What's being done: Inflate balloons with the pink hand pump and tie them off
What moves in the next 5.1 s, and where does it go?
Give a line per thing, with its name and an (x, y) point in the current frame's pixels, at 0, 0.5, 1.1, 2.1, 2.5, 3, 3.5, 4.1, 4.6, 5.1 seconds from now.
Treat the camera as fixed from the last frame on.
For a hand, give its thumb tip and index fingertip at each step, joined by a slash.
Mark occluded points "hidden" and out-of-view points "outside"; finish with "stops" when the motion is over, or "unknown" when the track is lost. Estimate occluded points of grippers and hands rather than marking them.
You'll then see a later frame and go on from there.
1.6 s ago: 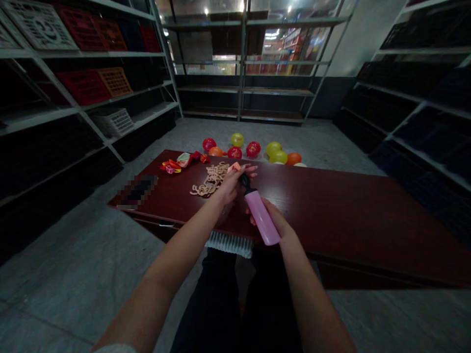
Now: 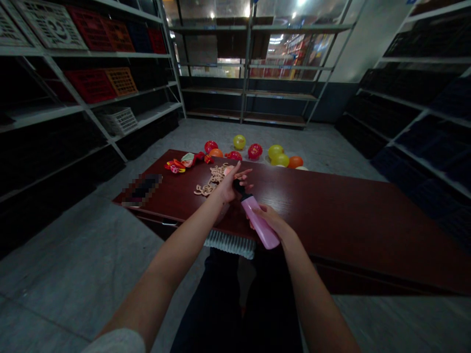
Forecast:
pink hand pump: (256, 218) (242, 201) (250, 189) (244, 189) (254, 185) (257, 184) (247, 187) (263, 180) (247, 187) (242, 184)
peach patterned balloon: (227, 171) (211, 166) (173, 140) (164, 131) (186, 128) (222, 135) (157, 105) (220, 120) (184, 136) (159, 130)
left hand: (241, 163)/(250, 169) (225, 159)/(223, 169) (194, 138)/(196, 146) (189, 133)/(192, 143) (211, 127)/(215, 142) (242, 138)/(243, 153) (194, 111)/(195, 128) (242, 120)/(242, 142) (209, 134)/(210, 150) (185, 126)/(189, 141)
right hand: (248, 207)/(249, 213) (239, 216)/(245, 204) (258, 199)/(259, 189) (252, 199)/(254, 189) (257, 198)/(261, 187) (256, 194)/(261, 185) (250, 199)/(254, 189) (260, 193)/(265, 185) (253, 198)/(255, 188) (247, 194)/(246, 186)

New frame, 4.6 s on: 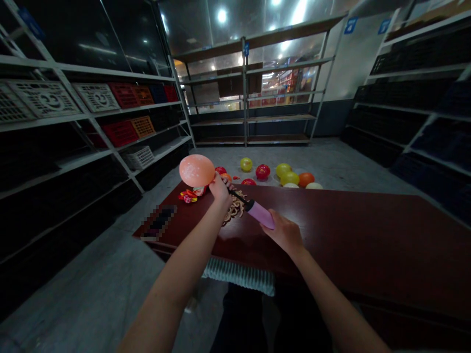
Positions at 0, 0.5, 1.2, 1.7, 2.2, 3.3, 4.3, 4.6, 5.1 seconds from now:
pink hand pump: (258, 212) (253, 210) (249, 210) (247, 209) (258, 203) (253, 204) (246, 208) (252, 205) (262, 200)
peach patterned balloon: (197, 171) (176, 168) (200, 180) (164, 153) (214, 162) (183, 149) (170, 158) (177, 137) (229, 154)
left hand: (217, 166)/(220, 180) (197, 161)/(201, 174) (221, 179)/(223, 188) (189, 151)/(196, 165) (234, 159)/(238, 173) (208, 146)/(215, 160) (197, 157)/(200, 167) (203, 140)/(207, 153) (249, 159)/(251, 171)
right hand: (265, 223)/(267, 212) (259, 219)/(257, 210) (257, 218)/(259, 208) (253, 218)/(257, 208) (257, 214)/(264, 204) (256, 216)/(260, 207) (250, 218)/(254, 207) (253, 216)/(259, 206) (260, 211)/(268, 204)

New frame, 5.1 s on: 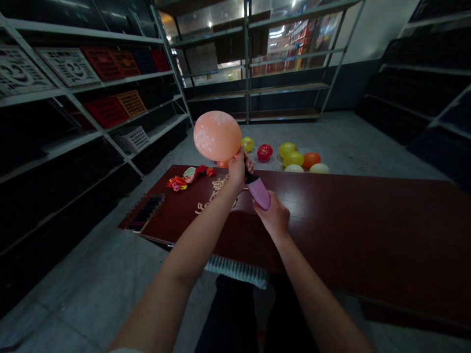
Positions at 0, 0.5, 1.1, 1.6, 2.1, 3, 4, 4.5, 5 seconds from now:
pink hand pump: (258, 190) (238, 198) (245, 194) (254, 190) (244, 196) (243, 218) (224, 235) (235, 225) (245, 214)
peach patterned balloon: (217, 135) (162, 152) (168, 139) (202, 137) (178, 147) (177, 168) (174, 177) (138, 170) (165, 169)
left hand: (242, 141)/(244, 156) (190, 150)/(195, 163) (191, 138)/(197, 153) (229, 142)/(231, 154) (208, 148)/(213, 159) (203, 170)/(202, 174) (204, 185)/(201, 191) (176, 174)/(175, 177) unknown
right hand: (255, 201)/(264, 193) (244, 210)/(249, 197) (252, 205)/(256, 195) (253, 201)/(261, 193) (247, 208)/(253, 196) (247, 236)/(251, 229) (217, 238)/(220, 246) (242, 245)/(248, 227) (252, 226)/(255, 211)

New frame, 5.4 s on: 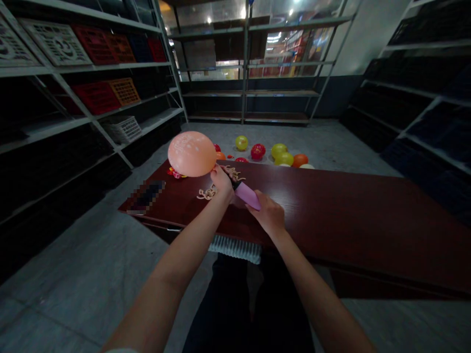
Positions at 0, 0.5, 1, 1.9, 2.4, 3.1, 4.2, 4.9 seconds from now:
pink hand pump: (246, 194) (240, 195) (242, 196) (239, 195) (241, 197) (242, 196) (236, 213) (236, 218)
peach patterned balloon: (192, 154) (155, 141) (173, 157) (165, 138) (164, 142) (162, 148) hidden (180, 153)
left hand: (219, 162)/(223, 169) (190, 151)/(191, 153) (203, 163)/(206, 168) (195, 151)/(195, 155) (188, 151)/(189, 157) (188, 151)/(189, 155) unknown
right hand: (249, 203)/(255, 191) (246, 206)/(250, 194) (250, 206)/(253, 195) (246, 207)/(251, 194) (249, 206)/(252, 195) (250, 208)/(253, 195) (234, 214)/(235, 224) (235, 216)/(234, 229)

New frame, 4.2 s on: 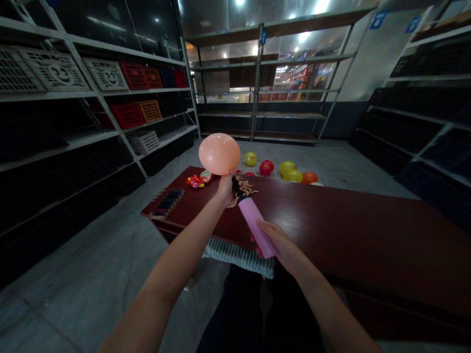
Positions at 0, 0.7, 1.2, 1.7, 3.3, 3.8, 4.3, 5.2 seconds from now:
pink hand pump: (254, 221) (253, 226) (250, 217) (258, 231) (265, 205) (267, 198) (270, 200) (272, 202)
peach patterned balloon: hidden (203, 165) (211, 159) (192, 157) (177, 164) (182, 157) (187, 151) (189, 148)
right hand: (253, 220)/(252, 231) (253, 223)/(251, 236) (250, 214)/(248, 224) (258, 233)/(259, 239) (276, 216)/(279, 206) (279, 209)/(279, 194) (281, 212)/(281, 199) (283, 211)/(277, 201)

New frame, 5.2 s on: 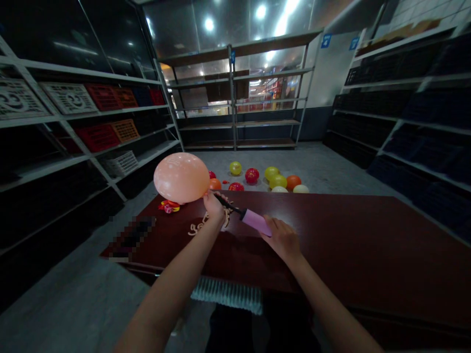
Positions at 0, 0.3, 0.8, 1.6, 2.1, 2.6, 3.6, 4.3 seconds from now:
pink hand pump: (253, 220) (254, 220) (262, 216) (249, 222) (259, 214) (254, 218) (257, 215) (249, 221)
peach patterned balloon: (152, 173) (152, 172) (196, 172) (148, 169) (175, 160) (191, 177) (173, 172) (178, 192)
right hand: (266, 229)/(258, 217) (264, 228)/(259, 217) (270, 226)/(269, 215) (258, 231)/(260, 220) (263, 227)/(266, 216) (260, 229)/(263, 218) (261, 226)/(265, 216) (256, 232)/(258, 221)

